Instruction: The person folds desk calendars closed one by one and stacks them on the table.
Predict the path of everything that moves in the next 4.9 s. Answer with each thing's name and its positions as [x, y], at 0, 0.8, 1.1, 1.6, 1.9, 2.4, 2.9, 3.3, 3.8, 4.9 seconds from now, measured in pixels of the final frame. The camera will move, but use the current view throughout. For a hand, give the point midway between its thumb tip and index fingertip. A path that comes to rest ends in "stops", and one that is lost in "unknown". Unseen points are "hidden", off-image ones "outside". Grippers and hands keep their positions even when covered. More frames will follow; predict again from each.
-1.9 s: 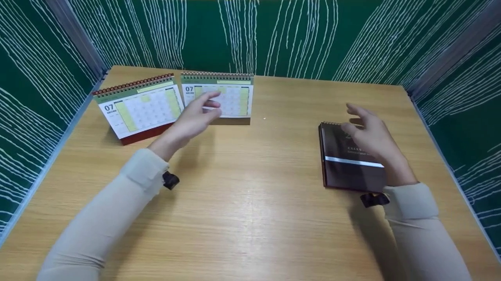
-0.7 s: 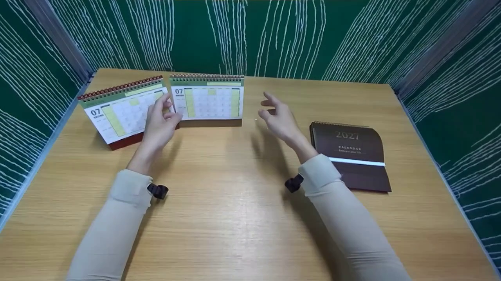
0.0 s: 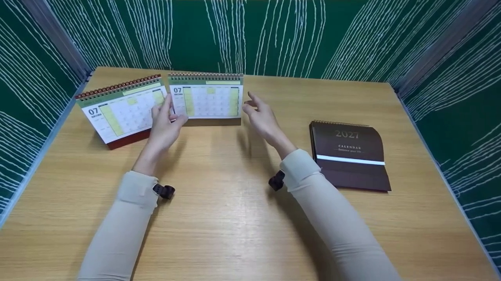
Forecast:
left hand: [187, 102] [188, 103] [188, 103] [188, 103] [188, 103] [188, 103] [188, 104] [187, 102] [179, 96] [176, 95]
right hand: [257, 96] [249, 92] [251, 91] [252, 84] [254, 80] [251, 71] [250, 64] [251, 59] [254, 57] [256, 69]

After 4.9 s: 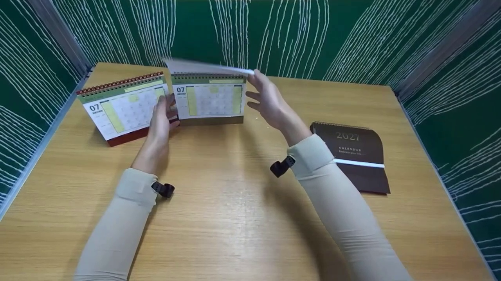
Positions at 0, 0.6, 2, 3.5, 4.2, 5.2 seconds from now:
white 2027 desk calendar with tan base: [209, 96] [209, 97] [210, 98] [213, 101] [219, 110] [255, 126]
left hand: [178, 93] [178, 94] [181, 95] [188, 96] [192, 101] [227, 112]
right hand: [260, 69] [258, 76] [257, 83] [257, 90] [265, 96] [301, 114]

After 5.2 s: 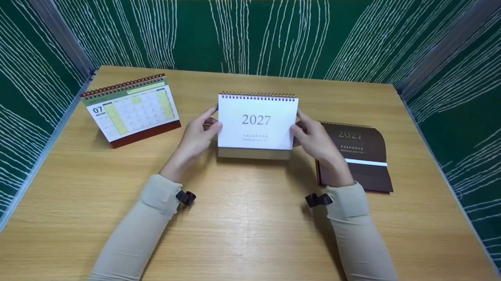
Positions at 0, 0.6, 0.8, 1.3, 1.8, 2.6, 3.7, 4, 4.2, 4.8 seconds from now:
white 2027 desk calendar with tan base: [257, 126] [267, 127] [265, 127] [265, 128] [264, 128] [263, 131] [262, 134] [261, 136] [261, 137] [260, 141]
left hand: [229, 112] [241, 111] [241, 112] [240, 113] [241, 112] [240, 115] [243, 119] [242, 120] stops
right hand: [302, 113] [309, 118] [308, 118] [309, 117] [310, 116] [306, 117] [302, 122] [301, 124] [300, 126] [298, 129]

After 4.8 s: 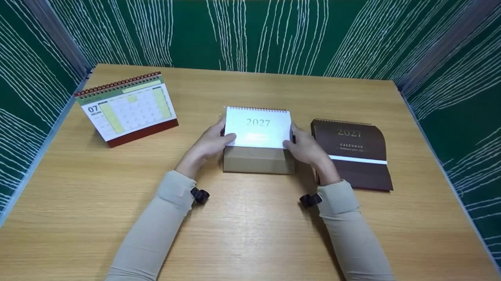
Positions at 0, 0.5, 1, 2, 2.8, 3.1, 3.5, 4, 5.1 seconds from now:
right hand: [297, 127] [298, 129] [297, 131] [302, 120] [285, 112] [280, 121] [276, 127] stops

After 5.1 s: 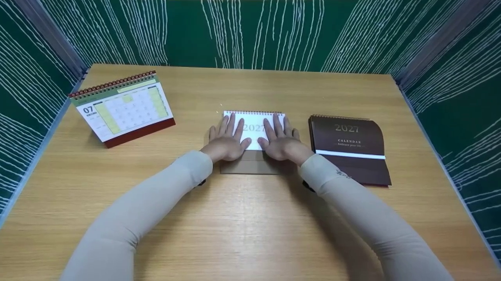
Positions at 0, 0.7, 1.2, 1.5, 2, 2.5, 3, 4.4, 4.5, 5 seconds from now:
left hand: [257, 126] [257, 126] [256, 127] [257, 127] [252, 123] [235, 118] [230, 125] [236, 131] [236, 131] [238, 126]
right hand: [273, 126] [273, 126] [272, 126] [272, 127] [283, 119] [302, 118] [303, 127] [293, 132] [293, 132] [295, 122]

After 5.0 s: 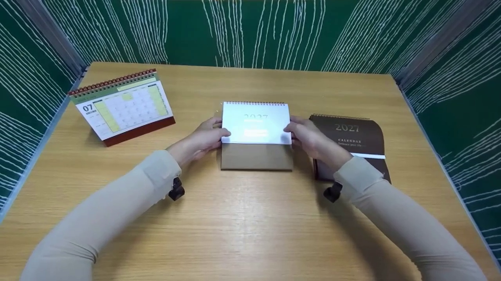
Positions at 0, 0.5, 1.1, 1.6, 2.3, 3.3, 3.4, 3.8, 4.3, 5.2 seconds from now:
white 2027 desk calendar with tan base: [256, 135] [284, 124] [329, 129] [347, 136] [352, 141] [350, 146] stops
left hand: [238, 125] [260, 115] [302, 118] [319, 125] [326, 129] [325, 135] [326, 136] [327, 138] [324, 137] [240, 121]
right hand: [295, 122] [326, 108] [372, 114] [387, 123] [392, 128] [390, 134] [390, 134] [391, 135] [391, 133] [348, 114]

